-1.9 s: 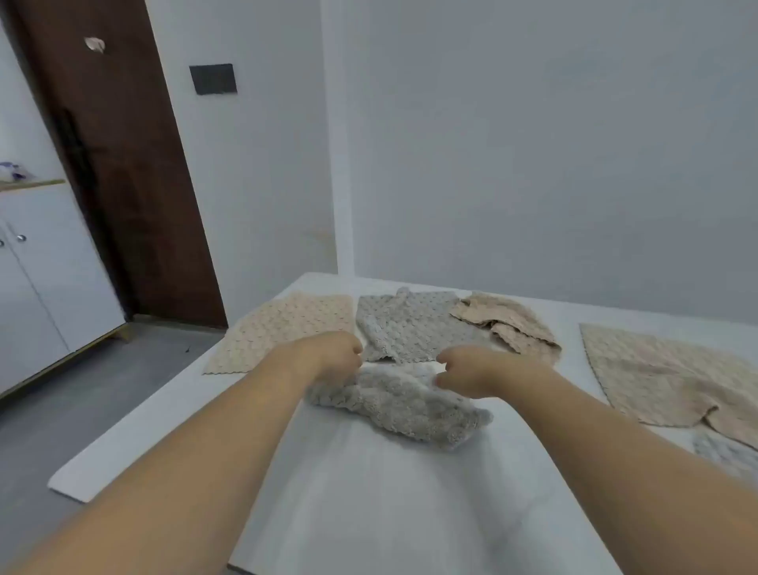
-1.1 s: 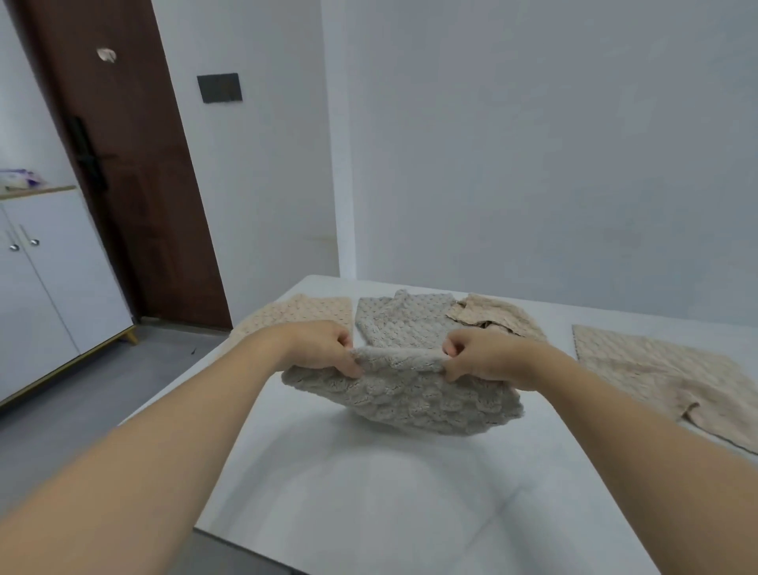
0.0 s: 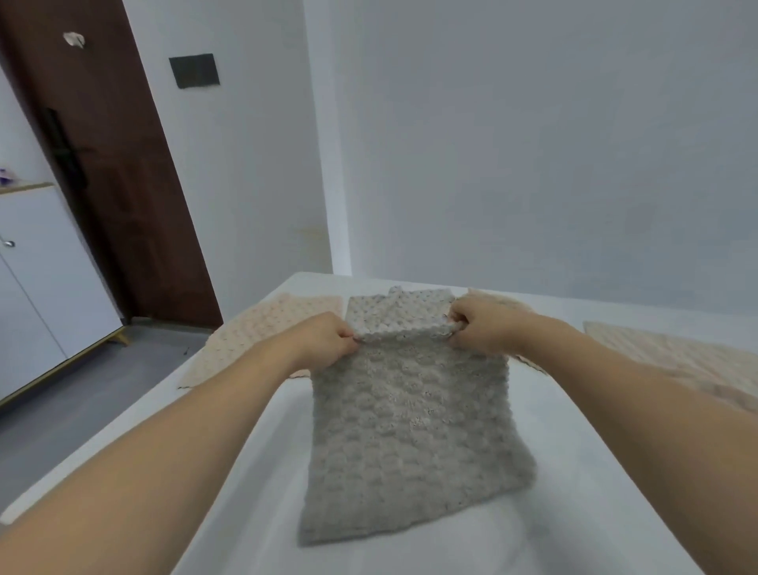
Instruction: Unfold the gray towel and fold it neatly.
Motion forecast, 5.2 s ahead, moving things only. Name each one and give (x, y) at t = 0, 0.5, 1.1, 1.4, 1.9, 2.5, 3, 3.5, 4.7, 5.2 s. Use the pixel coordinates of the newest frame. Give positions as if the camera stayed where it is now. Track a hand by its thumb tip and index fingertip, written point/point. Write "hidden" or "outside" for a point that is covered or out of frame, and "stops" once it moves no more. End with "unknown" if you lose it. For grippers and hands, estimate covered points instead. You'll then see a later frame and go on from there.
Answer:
gray textured towel: (412, 433) (410, 281) (457, 486) (452, 494) stops
left hand: (357, 343)/(345, 361) (340, 241)/(354, 252) outside (397, 420)/(395, 430) (440, 412)/(430, 382) (381, 410)/(371, 381) (434, 431)/(416, 392) (381, 446)/(368, 408) (364, 421)/(349, 385) (432, 402)/(419, 375)
right hand: (460, 332)/(456, 332) (485, 226)/(482, 225) outside (518, 433)/(501, 427) (457, 410)/(459, 381) (493, 414)/(496, 384) (460, 430)/(464, 393) (522, 453)/(522, 415) (511, 437)/(516, 394) (458, 403)/(458, 375)

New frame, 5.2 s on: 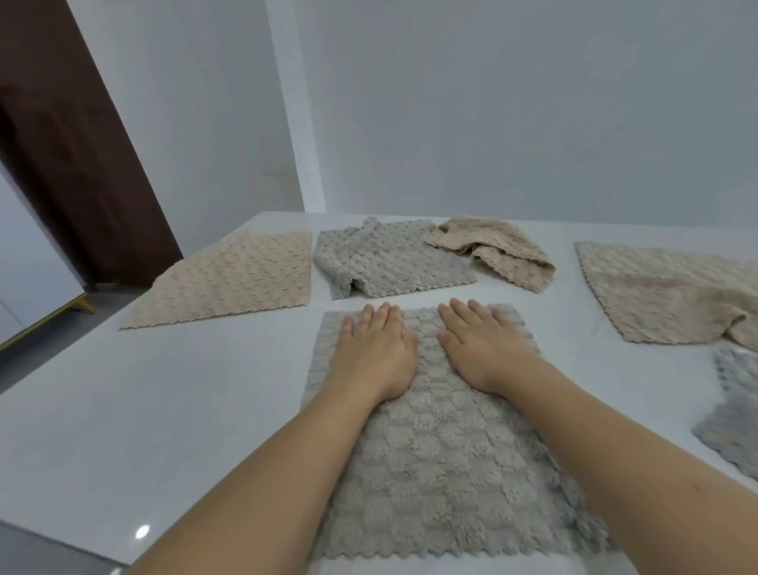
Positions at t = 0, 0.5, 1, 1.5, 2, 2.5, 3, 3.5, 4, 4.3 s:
left hand: (411, 326)/(396, 301) (355, 306)/(338, 281) (379, 359)/(364, 324) (429, 426)/(404, 373) (317, 407)/(310, 364) (410, 329)/(397, 301) (389, 328)/(373, 293) (346, 369)/(336, 333) (408, 417)/(393, 365) (363, 426)/(351, 371)
right hand: (440, 325)/(440, 299) (495, 309)/(500, 281) (490, 353)/(492, 320) (469, 417)/(469, 368) (601, 401)/(595, 360) (434, 331)/(436, 304) (478, 328)/(488, 295) (511, 362)/(510, 327) (478, 402)/(478, 355) (516, 417)/(523, 363)

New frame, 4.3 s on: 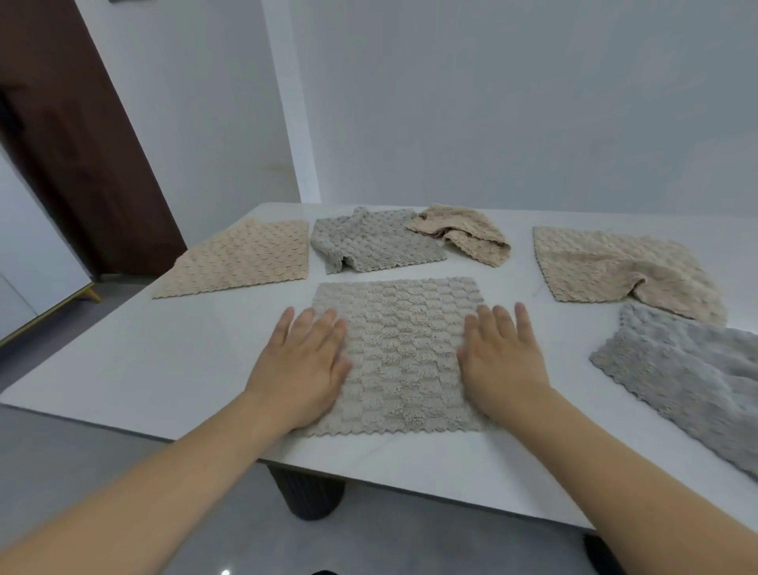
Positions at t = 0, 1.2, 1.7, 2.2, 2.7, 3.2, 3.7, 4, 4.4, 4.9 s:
gray textured towel: (403, 352) (387, 338) (389, 338) (386, 342) (391, 334) (390, 327) stops
left hand: (349, 353)/(341, 321) (327, 296)/(326, 302) (331, 298)/(327, 302) (333, 292)/(328, 298) (337, 291)/(330, 301) (384, 295)/(379, 270) (372, 312)/(362, 288) (331, 319)/(319, 295) (376, 313)/(365, 289) (358, 313)/(346, 290)
right hand: (460, 349)/(469, 313) (440, 285)/(435, 286) (439, 283)/(444, 291) (441, 284)/(443, 292) (444, 277)/(438, 277) (401, 300)/(406, 290) (405, 304)/(408, 283) (439, 301)/(441, 282) (399, 304)/(403, 284) (415, 301)/(418, 281)

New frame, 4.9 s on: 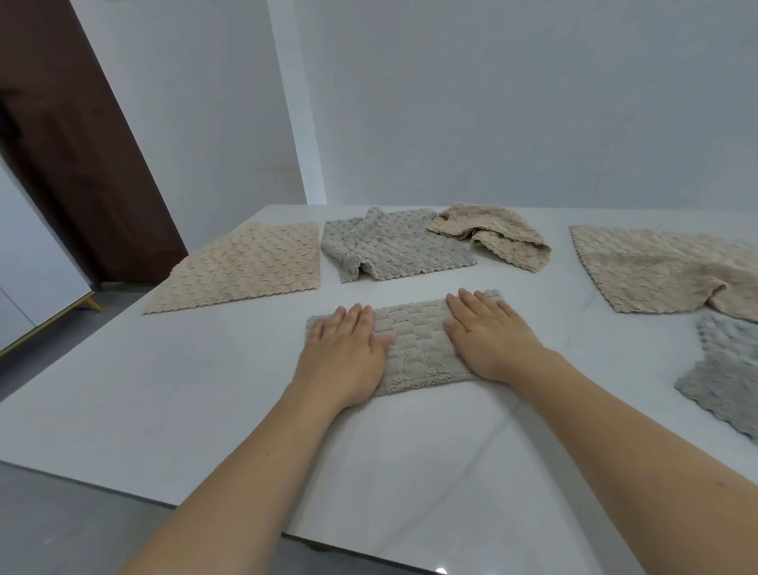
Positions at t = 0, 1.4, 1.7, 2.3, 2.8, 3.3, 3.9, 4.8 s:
gray textured towel: (417, 346) (418, 339) (429, 355) (424, 366) (417, 395) (422, 338) (422, 346) (422, 318)
left hand: (383, 330)/(366, 302) (361, 388)/(343, 386) (460, 438)/(441, 447) (366, 411)/(370, 411) (378, 422)/(350, 428) (401, 296)/(380, 308) (393, 291)/(373, 305) (407, 298)/(398, 315)
right hand: (449, 314)/(450, 290) (466, 307)/(479, 282) (451, 298)/(459, 279) (396, 439)/(430, 421) (466, 427)/(461, 429) (457, 308)/(460, 313) (409, 294)/(432, 298) (426, 270)/(453, 289)

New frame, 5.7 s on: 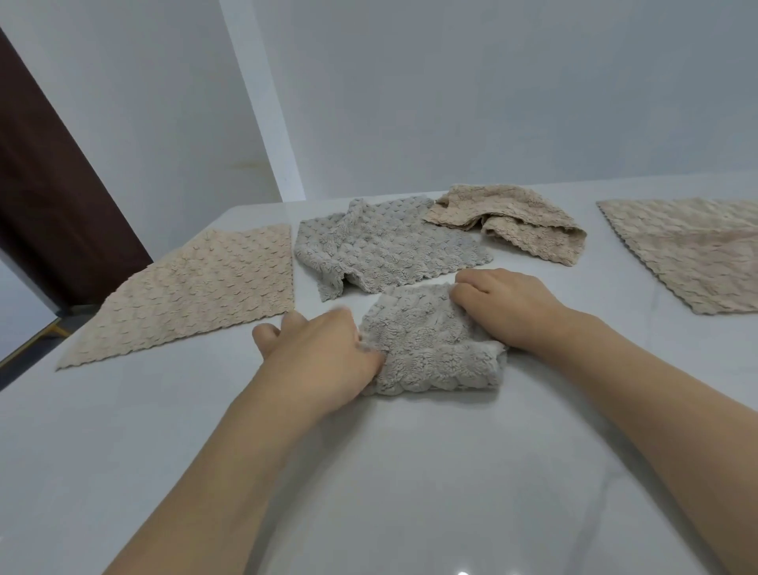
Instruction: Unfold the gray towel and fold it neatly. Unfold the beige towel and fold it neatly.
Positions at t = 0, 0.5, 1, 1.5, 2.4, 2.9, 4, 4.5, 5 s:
gray textured towel: (429, 341) (420, 319) (420, 315) (419, 323) (431, 317) (420, 318) (370, 519) (356, 519) (356, 519)
left hand: (371, 339)/(347, 339) (522, 361)/(446, 350) (478, 374)/(449, 354) (493, 389)/(479, 372) (383, 271)/(369, 293) (361, 271)/(351, 286) (236, 546)/(232, 511) (120, 417)/(129, 361) (131, 328)/(143, 320)
right hand: (455, 283)/(467, 305) (443, 280)/(457, 292) (447, 273)/(458, 285) (448, 271)/(459, 284) (445, 256)/(450, 263) (448, 264)/(440, 270) (427, 480)/(409, 463) (309, 331)/(297, 312) (264, 297)/(256, 294)

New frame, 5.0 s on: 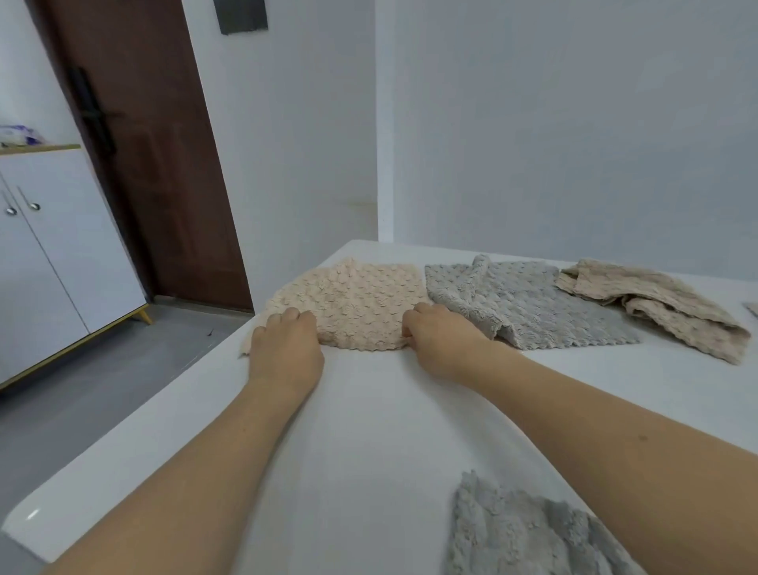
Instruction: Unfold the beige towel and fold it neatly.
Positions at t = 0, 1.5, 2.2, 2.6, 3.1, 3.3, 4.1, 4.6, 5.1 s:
beige textured towel: (349, 306) outside outside stops
left hand: (300, 334)/(305, 329) outside (720, 385)/(693, 357) (660, 383)/(623, 348) outside/(739, 417) outside/(706, 405) outside outside (747, 410)/(711, 369)
right hand: (418, 331)/(406, 326) outside (757, 380)/(730, 364) outside outside outside outside outside outside/(743, 374)

